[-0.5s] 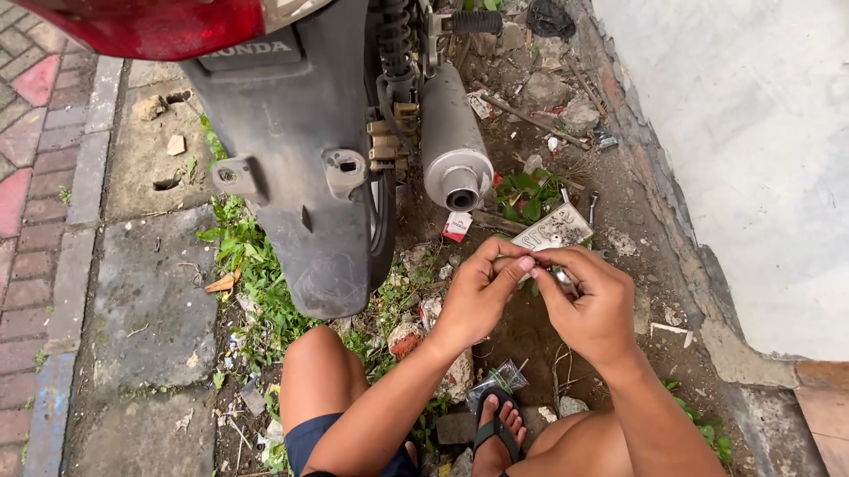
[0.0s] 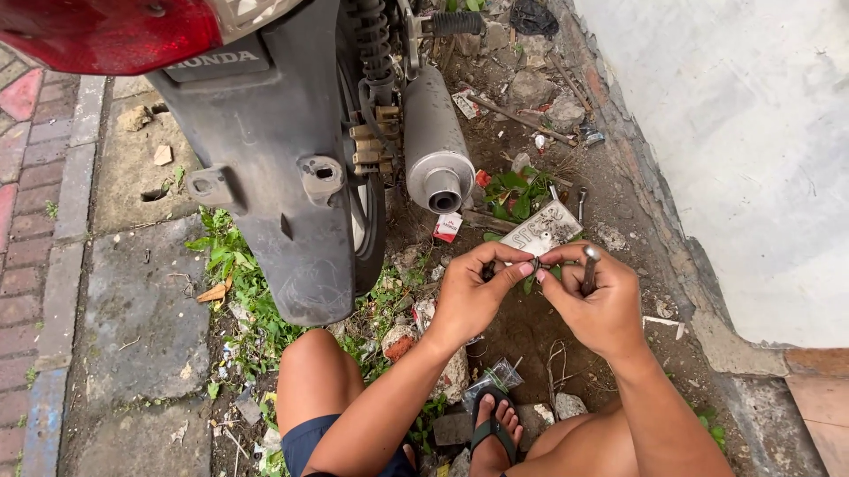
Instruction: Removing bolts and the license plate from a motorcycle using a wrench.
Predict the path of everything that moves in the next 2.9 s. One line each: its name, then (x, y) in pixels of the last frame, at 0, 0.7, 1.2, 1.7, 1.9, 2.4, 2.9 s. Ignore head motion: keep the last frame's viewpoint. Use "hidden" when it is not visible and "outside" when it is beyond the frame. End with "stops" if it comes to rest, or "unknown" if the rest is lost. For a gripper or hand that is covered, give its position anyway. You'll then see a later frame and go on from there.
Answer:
metal wrench: (589, 269) (597, 262) (587, 257) (579, 250) (583, 249) (581, 244) (576, 244)

